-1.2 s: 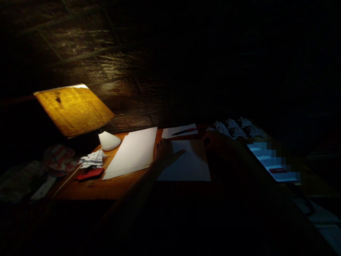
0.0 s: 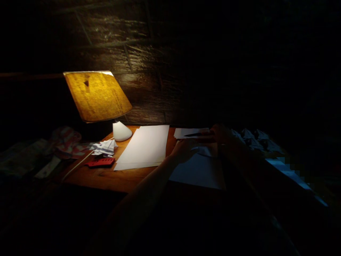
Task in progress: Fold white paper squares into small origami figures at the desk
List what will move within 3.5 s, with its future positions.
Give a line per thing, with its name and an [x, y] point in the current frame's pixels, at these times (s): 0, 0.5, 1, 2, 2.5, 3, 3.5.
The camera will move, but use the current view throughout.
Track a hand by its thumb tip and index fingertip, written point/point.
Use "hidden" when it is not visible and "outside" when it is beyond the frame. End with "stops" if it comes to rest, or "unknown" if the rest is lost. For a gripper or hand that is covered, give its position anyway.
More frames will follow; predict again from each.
white paper sheet: [197, 168] [201, 169] [199, 168] [198, 167] [189, 174] stops
small knife with red handle: [200, 134] [215, 132] hidden hidden hidden hidden hidden
left hand: [200, 150]/[202, 146] [199, 150]/[201, 146] [198, 150]/[200, 148] [200, 162]/[205, 151] [192, 168]/[201, 157] stops
right hand: [212, 135]/[211, 133] [219, 130]/[220, 130] unknown

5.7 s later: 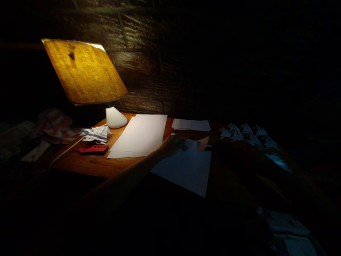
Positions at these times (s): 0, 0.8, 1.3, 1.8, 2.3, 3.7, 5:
small knife with red handle: [213, 148] hidden hidden hidden hidden hidden [209, 132]
left hand: [186, 140]/[187, 143] [185, 172]/[189, 151] stops
right hand: [232, 148]/[227, 149] [215, 145]/[214, 144] [215, 144]/[214, 145] [215, 146]/[216, 147] [213, 144]/[211, 146] [208, 146]/[205, 143] [223, 142]/[223, 143]

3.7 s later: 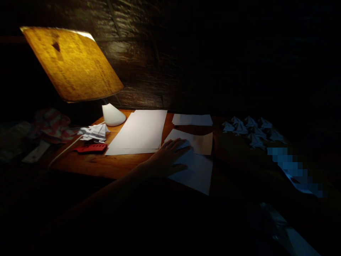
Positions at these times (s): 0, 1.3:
left hand: [187, 168]/[191, 149] [189, 144]/[186, 141]
right hand: [211, 141]/[207, 138] [226, 137]/[226, 137]

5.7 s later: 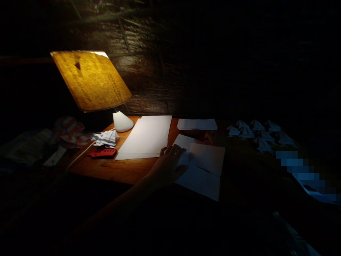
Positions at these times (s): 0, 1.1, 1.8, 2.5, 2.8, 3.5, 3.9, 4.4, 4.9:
white paper sheet: [198, 178] [200, 165] stops
small knife with red handle: [210, 173] [235, 109] [217, 119] [203, 126] [204, 127] [205, 127] [205, 127] [208, 125] [203, 127]
white paper strip: [204, 156] [205, 111] [207, 122] [205, 121] [205, 122] stops
left hand: [187, 167]/[187, 152] [187, 110]/[191, 105] [197, 128]/[192, 121] [191, 121]/[192, 121] [192, 124]/[194, 123] [192, 125]/[195, 125] [192, 126]/[196, 124] [193, 133]/[193, 131] [191, 151]/[188, 137]
right hand: [201, 138]/[201, 132] [239, 116]/[237, 119] [227, 121]/[224, 121] [206, 128]/[206, 126] [206, 129]/[206, 123] [209, 129]/[211, 120] [211, 128]/[211, 119] [218, 121]/[214, 124] [217, 147]/[219, 146]

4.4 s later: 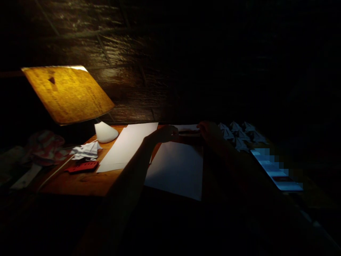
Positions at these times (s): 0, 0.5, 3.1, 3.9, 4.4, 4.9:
white paper sheet: [177, 169] [177, 169] [191, 138] [190, 127] [190, 128] [188, 129]
left hand: [177, 138]/[177, 137] [176, 156]/[173, 143] [176, 127]/[174, 127] [173, 125]/[170, 125] [174, 126]/[171, 125] [171, 128]/[170, 123]
right hand: [200, 126]/[197, 128] [201, 151]/[202, 149] [224, 113]/[211, 122] [207, 124]/[210, 127] [206, 125]/[209, 127] [204, 130]/[206, 127]

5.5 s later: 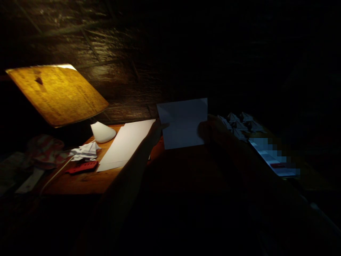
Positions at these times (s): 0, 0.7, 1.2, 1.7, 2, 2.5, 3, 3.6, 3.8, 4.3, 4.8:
white paper sheet: [183, 124] [185, 134] [186, 126] [186, 128] [188, 111] [181, 119] [177, 123] [177, 123] [177, 124] [183, 117] [182, 117]
left hand: [172, 123]/[169, 117] [167, 117]/[168, 115] [167, 118]/[168, 116] unknown
right hand: [202, 122]/[201, 120] [203, 126]/[201, 123] [201, 123]/[203, 121] [204, 118]/[200, 118] [202, 123]/[201, 116] [200, 121]/[195, 116] [197, 127]/[191, 125] [187, 141]/[187, 128] [189, 140]/[187, 129] unknown

